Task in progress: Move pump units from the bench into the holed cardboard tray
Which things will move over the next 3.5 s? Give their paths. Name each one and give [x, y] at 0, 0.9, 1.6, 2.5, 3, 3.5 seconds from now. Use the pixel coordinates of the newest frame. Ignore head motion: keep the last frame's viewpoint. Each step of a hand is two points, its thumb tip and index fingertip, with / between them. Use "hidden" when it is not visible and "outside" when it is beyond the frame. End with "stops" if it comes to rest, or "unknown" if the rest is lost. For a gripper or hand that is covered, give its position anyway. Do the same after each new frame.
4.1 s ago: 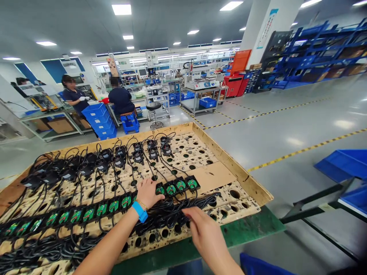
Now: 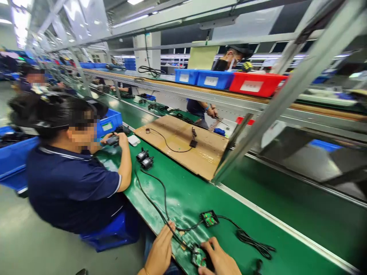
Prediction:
black pump unit with cable and circuit box: [147, 163] [148, 163] [149, 163] [149, 163] [154, 165] [172, 182]
black pump unit with cable and circuit box: [142, 156] [143, 156] [143, 156] [143, 155] [149, 158] [162, 171]
left hand: [169, 243]/[177, 227] [183, 238]/[191, 223] [197, 265]/[203, 248] [153, 177]/[146, 163] [157, 164]/[143, 152] [163, 169]/[151, 166]
right hand: [208, 267]/[203, 250] outside/[200, 252] [264, 270]/[249, 263] unknown

